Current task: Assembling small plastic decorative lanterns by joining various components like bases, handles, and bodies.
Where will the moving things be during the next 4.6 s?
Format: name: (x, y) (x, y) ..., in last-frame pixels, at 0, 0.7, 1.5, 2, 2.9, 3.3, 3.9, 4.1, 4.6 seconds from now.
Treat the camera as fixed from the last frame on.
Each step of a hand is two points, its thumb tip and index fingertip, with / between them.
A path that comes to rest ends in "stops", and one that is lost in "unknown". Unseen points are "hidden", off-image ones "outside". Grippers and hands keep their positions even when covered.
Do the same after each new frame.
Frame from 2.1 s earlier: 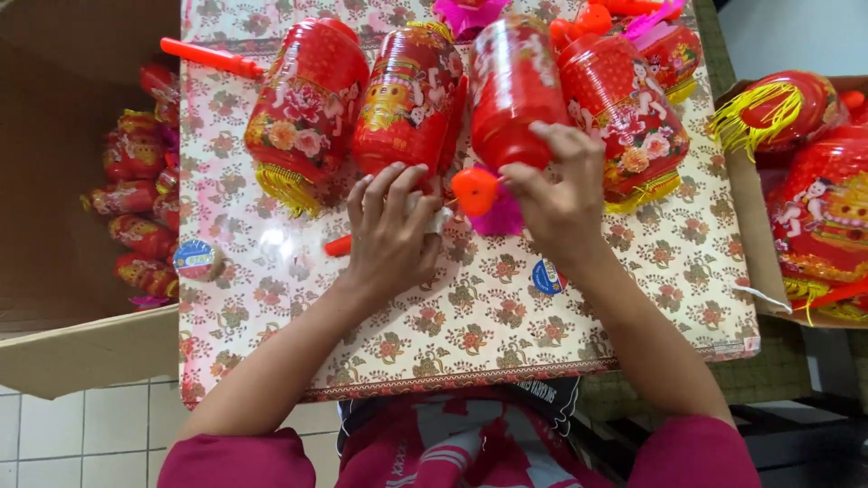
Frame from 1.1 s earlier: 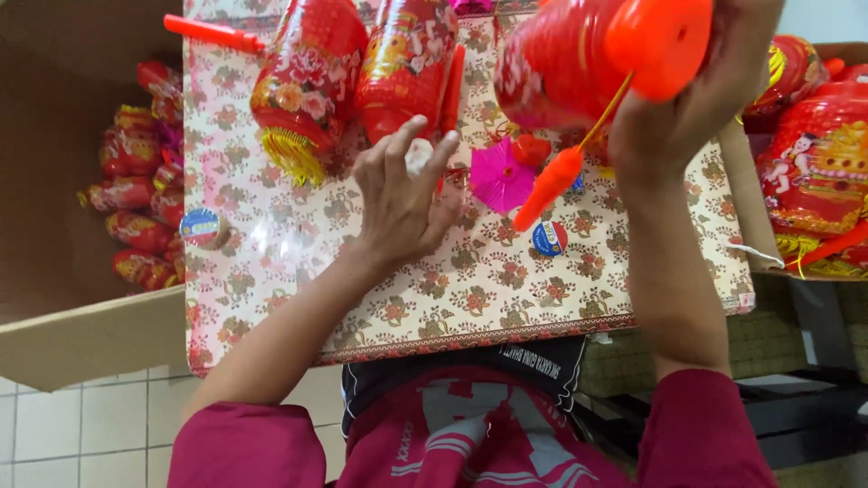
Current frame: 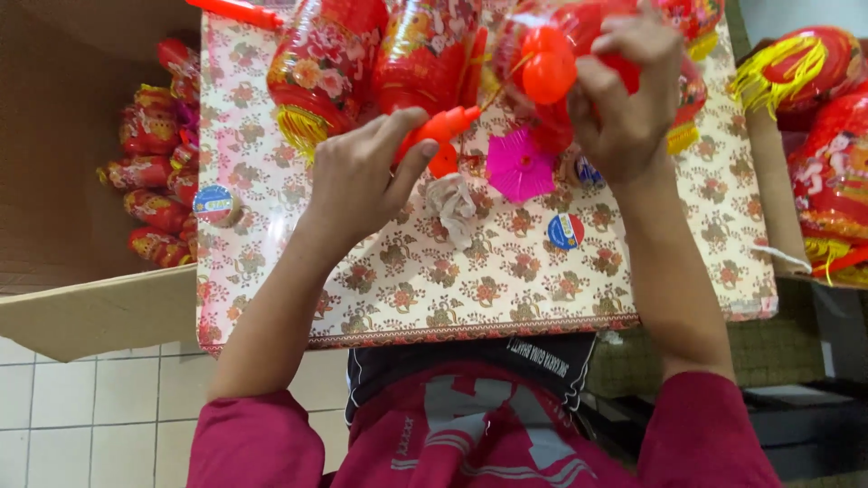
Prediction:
red plastic lantern with yellow tassel: (570, 61) (539, 24) (523, 56) stops
orange-red tube handle: (431, 133) (440, 142) (447, 187) (443, 186) (441, 193) (442, 200) (417, 228) (434, 201) (435, 211)
left hand: (429, 140)/(428, 128) (448, 154)/(437, 133) (451, 194)/(447, 170) (454, 192)/(444, 169) (454, 204)/(444, 171) (450, 197)/(451, 180) (436, 186)/(461, 203) (447, 194)/(445, 200) (434, 191)/(440, 215)
right hand: (582, 66)/(589, 66) (529, 126)/(532, 101) (455, 197)/(461, 165) (459, 195)/(468, 166) (456, 199)/(457, 170) (449, 196)/(446, 182) (455, 200)/(445, 191) (453, 199)/(444, 185) (465, 198)/(459, 185)

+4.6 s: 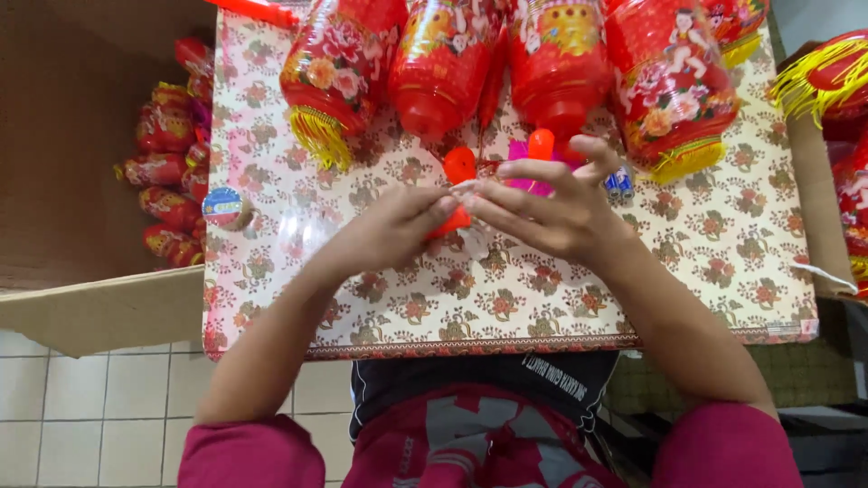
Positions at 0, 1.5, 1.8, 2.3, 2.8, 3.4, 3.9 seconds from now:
orange-red tube handle: (449, 221) (380, 168) (415, 189) (410, 174) (446, 187) (451, 174) (393, 163)
left hand: (449, 200)/(455, 225) (409, 171)/(392, 132) (428, 180)/(441, 161) (419, 167)/(421, 197) (462, 199)/(449, 179) (455, 181)/(475, 155) (386, 148)/(411, 126)
right hand: (482, 209)/(476, 195) (466, 159)/(440, 142) (510, 153)/(493, 136) (571, 192)/(576, 174) (472, 218)/(468, 214) (492, 205)/(509, 212) (516, 190)/(484, 167)

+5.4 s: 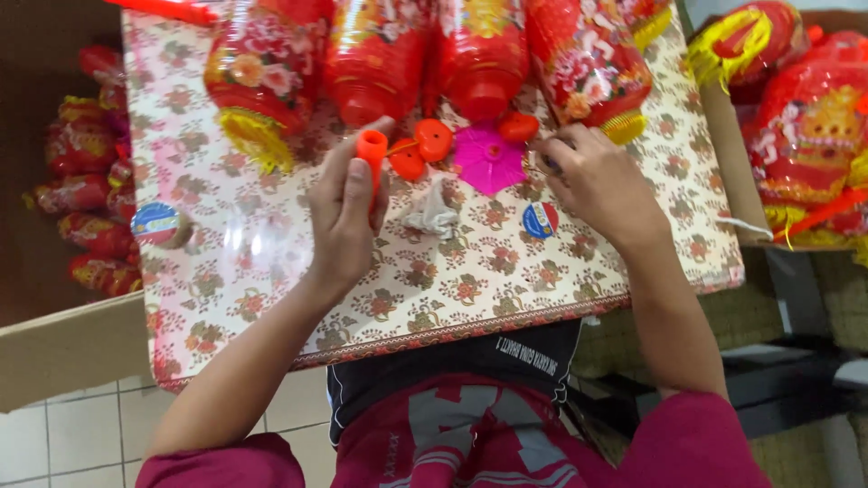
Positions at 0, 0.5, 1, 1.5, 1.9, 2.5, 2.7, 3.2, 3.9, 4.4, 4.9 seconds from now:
orange-red tube handle: (370, 163) (404, 176) (417, 176) (420, 182) (398, 180) (356, 174) (398, 175) (420, 207) (389, 207) (340, 183) (338, 177)
blue and white AA battery: (551, 163) (509, 105) (471, 155) (458, 177) hidden hidden hidden hidden hidden hidden hidden
blue and white AA battery: (563, 157) (563, 157) (563, 157) (563, 157) (563, 157) (549, 154) (554, 122) (453, 213) hidden hidden hidden
left hand: (360, 159)/(389, 125) (417, 191)/(413, 156) (427, 191)/(427, 146) (425, 192)/(432, 159) (398, 180)/(409, 194) (331, 143)/(381, 176) (407, 183)/(419, 168) (439, 214)/(441, 180) (413, 195)/(418, 215) (333, 144)/(355, 172) (315, 136)/(357, 145)
right hand: (539, 172)/(540, 148) (526, 122)/(544, 108) (487, 158)/(503, 147) (477, 184)/(491, 181) (439, 206)/(425, 177) (555, 166)/(557, 145) (546, 122)/(557, 120) (453, 227)/(452, 215) (435, 235)/(412, 207) (434, 215)/(415, 207) (426, 220)/(413, 197)

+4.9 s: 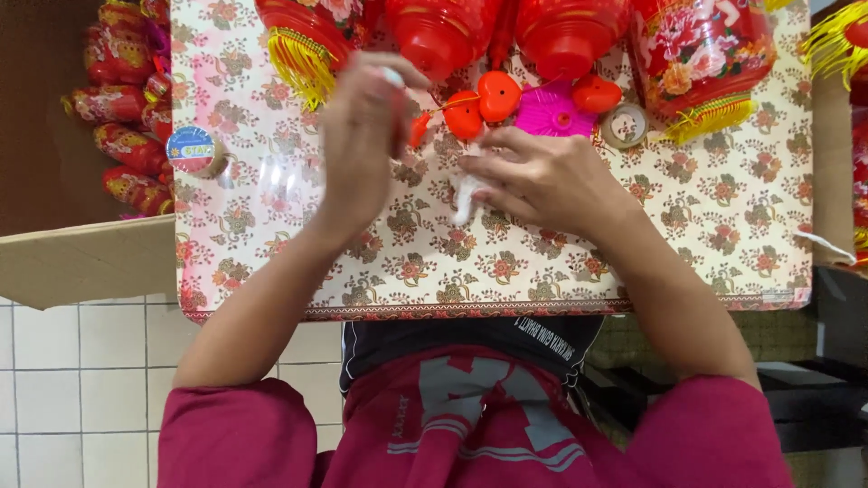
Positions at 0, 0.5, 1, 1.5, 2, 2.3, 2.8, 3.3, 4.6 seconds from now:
orange-red tube handle: (397, 129) (379, 114) (479, 149) (482, 166) (465, 177) (482, 171) (487, 164) (468, 158) (485, 140)
left hand: (381, 77)/(422, 93) (401, 85)/(397, 87) (486, 162)/(474, 165) (493, 176)/(482, 168) (491, 185)/(481, 180) (495, 189)/(483, 157) (484, 167)/(482, 168) (489, 179)/(455, 145) (484, 147)/(474, 125)
right hand: (478, 189)/(467, 161) (438, 142)/(401, 126) (495, 157)/(497, 141) (506, 173)/(499, 165) (504, 177)/(494, 174) (506, 177)/(500, 167) (518, 164)/(514, 167) (509, 166)/(514, 143) (521, 154)/(528, 134)

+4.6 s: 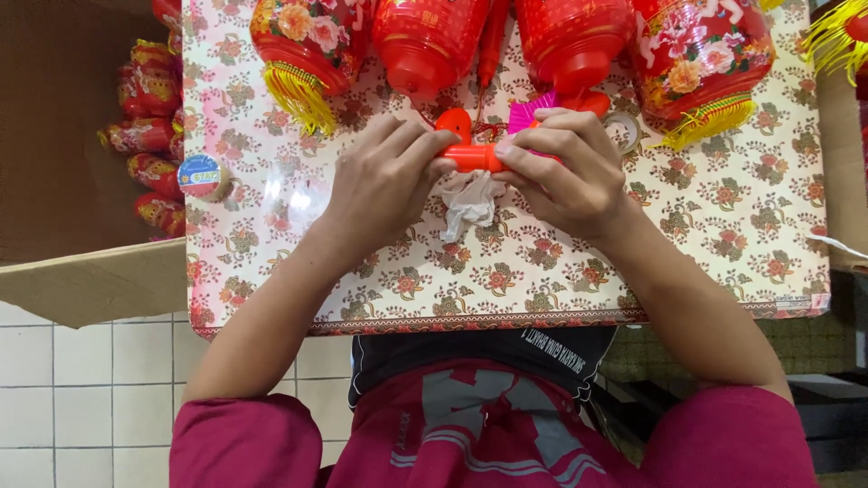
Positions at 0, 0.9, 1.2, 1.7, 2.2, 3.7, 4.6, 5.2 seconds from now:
red plastic lantern with yellow tassel: (574, 35) (574, 35) (574, 35) (574, 35) (574, 35) (581, 135) (603, 105) (629, 80)
orange-red tube handle: (458, 157) (462, 161) (465, 163) (470, 170) (465, 176) (415, 116) (386, 118) (397, 122)
left hand: (458, 164)/(451, 143) (465, 168)/(455, 144) (466, 174)/(463, 143) (472, 172)/(464, 151) (455, 161)/(451, 162) (415, 144)/(421, 79) (412, 135)/(419, 93) (412, 139)/(420, 93)
right hand: (493, 169)/(498, 150) (493, 174)/(497, 145) (482, 169)/(484, 155) (490, 174)/(493, 147) (479, 191)/(486, 153) (667, 102)/(604, 24) (608, 168)/(685, 31) (592, 182)/(719, 29)

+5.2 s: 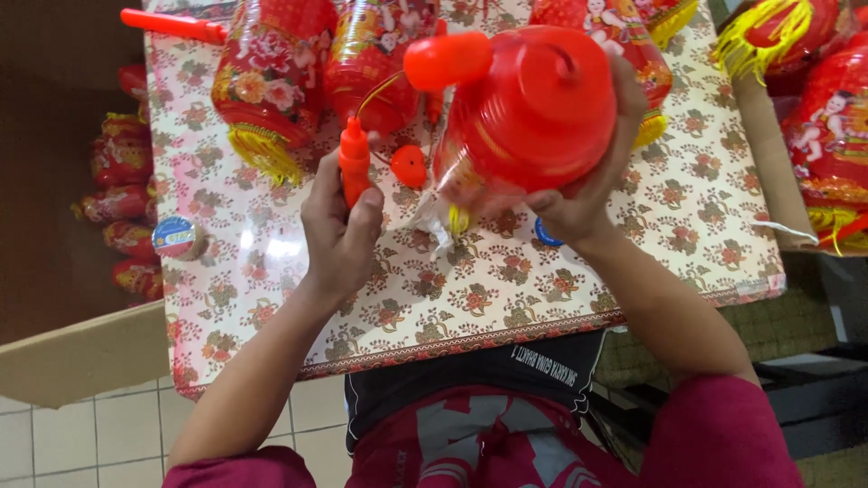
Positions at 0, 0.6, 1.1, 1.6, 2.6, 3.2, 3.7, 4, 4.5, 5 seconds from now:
red plastic lantern with yellow tassel: (522, 122) (466, 76) (461, 68) stops
orange-red tube handle: (354, 169) (342, 142) (411, 180) (438, 212) (421, 212) (414, 227) (428, 212) (412, 223) (424, 230) (407, 227)
left hand: (369, 183)/(372, 141) (353, 151)/(335, 114) (417, 195)/(409, 173) (434, 216)/(434, 198) (421, 219)/(430, 191) (440, 238)/(424, 213) (426, 214)/(428, 199) (438, 235)/(421, 205) (423, 227)/(426, 219) (430, 233)/(424, 209)
right hand: (530, 202)/(605, 67) (510, 123)/(509, 81) (536, 106)/(513, 89) (439, 232)/(450, 194) (425, 224)/(435, 191) (424, 230)/(427, 208) (430, 221)/(429, 193) (422, 236)/(421, 208) (425, 235)/(411, 224) (420, 245)/(414, 214)

